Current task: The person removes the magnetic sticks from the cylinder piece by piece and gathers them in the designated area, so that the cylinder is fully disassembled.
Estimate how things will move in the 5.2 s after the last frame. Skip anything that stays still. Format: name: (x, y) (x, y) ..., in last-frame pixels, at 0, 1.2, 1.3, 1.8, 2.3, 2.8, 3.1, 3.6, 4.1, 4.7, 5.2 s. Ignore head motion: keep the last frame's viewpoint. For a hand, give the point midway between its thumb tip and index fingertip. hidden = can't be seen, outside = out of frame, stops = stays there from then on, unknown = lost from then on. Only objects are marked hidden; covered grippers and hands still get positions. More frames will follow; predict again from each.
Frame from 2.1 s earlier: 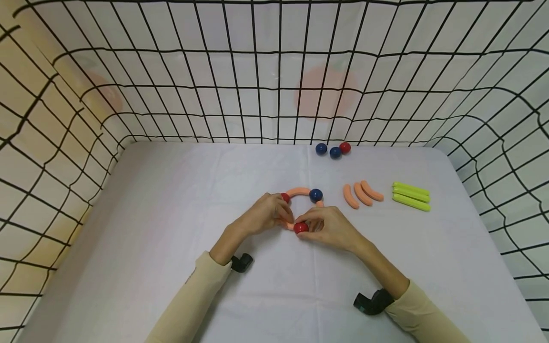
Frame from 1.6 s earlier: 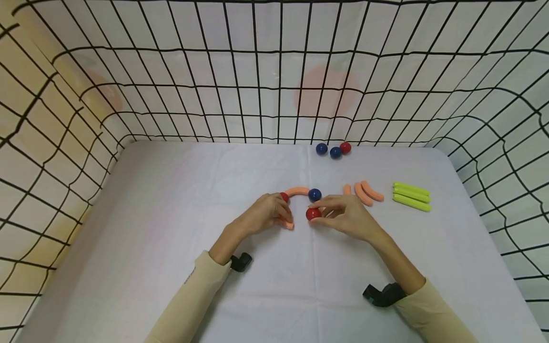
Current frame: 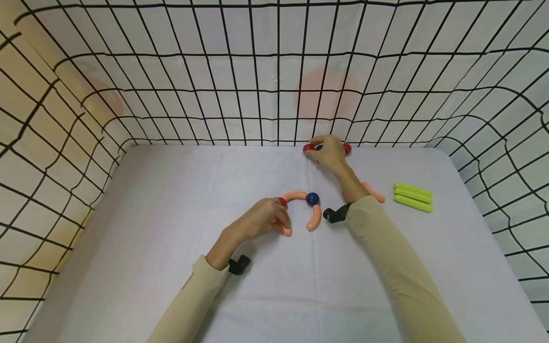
blue magnetic ball: (312, 199) (309, 200) (307, 199) (296, 202) (298, 203) (297, 203) (292, 204) stops
red magnetic ball: (282, 202) (278, 216) (278, 217) (285, 233) (285, 235) (285, 236) (280, 236) stops
curved orange magnetic stick: (316, 218) (315, 219) (316, 218) (314, 212) (314, 208) (314, 203) (330, 193) (344, 184) (336, 189) (332, 196) (335, 197)
curved orange magnetic stick: (282, 227) (282, 230) (286, 235) (304, 246) (304, 247) (305, 247) (299, 248) stops
curved orange magnetic stick: (294, 195) (291, 198) (288, 201) (281, 218) (282, 218) (283, 219) (278, 219) stops
left hand: (293, 231) (298, 200) (297, 202) (299, 204) (303, 204) (303, 204) (298, 204) stops
right hand: (312, 146) (318, 202) (317, 201) (308, 203) (313, 206) (313, 201) (327, 190) (343, 182) (338, 185) (335, 199) (338, 198)

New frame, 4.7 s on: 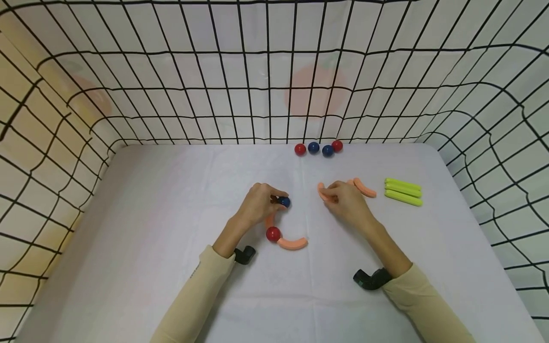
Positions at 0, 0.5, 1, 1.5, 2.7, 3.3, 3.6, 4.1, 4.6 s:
blue magnetic ball: (285, 202) (284, 202) (284, 202) (284, 202) (291, 192) (291, 193) (291, 193) (292, 193) (294, 197)
red magnetic ball: (273, 234) (273, 234) (273, 234) (273, 233) (272, 218) stops
curved orange magnetic stick: (323, 192) (326, 193) (327, 191) (327, 191) (327, 191) (327, 191) (327, 191) (333, 185) (334, 184)
curved orange magnetic stick: (293, 245) (293, 245) (293, 245) (292, 245) (290, 232) (315, 201) (321, 197) (323, 196) (326, 193)
curved orange magnetic stick: (270, 217) (270, 217) (270, 217) (271, 213) (275, 203) stops
left hand: (290, 203) (290, 203) (286, 206) (280, 236) (280, 219) stops
right hand: (327, 195) (331, 194) (309, 206) (292, 244) (291, 233) (318, 200) (324, 192) (328, 194) (330, 194)

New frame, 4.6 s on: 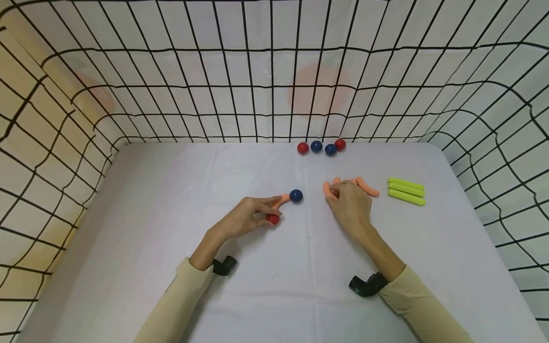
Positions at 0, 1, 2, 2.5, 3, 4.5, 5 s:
blue magnetic ball: (296, 195) (297, 198) (300, 165) (287, 147) stops
left hand: (281, 220) (287, 201) (285, 202) stops
right hand: (332, 193) (297, 199) (303, 165) (290, 145) (291, 144) (281, 220) (277, 223)

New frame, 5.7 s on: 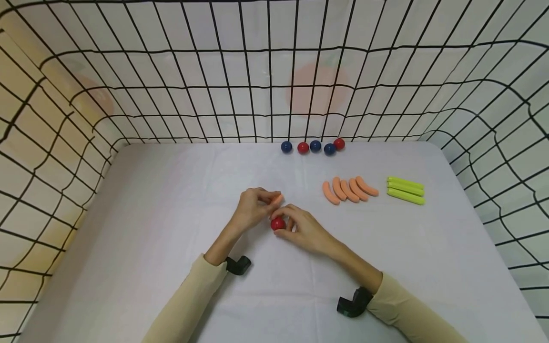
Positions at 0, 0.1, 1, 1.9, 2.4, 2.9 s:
red magnetic ball: (277, 224) (277, 224) (278, 230) (291, 219) (302, 160) (296, 156)
right hand: (277, 226) (277, 225) (278, 231) (292, 219) (304, 161) (299, 155)

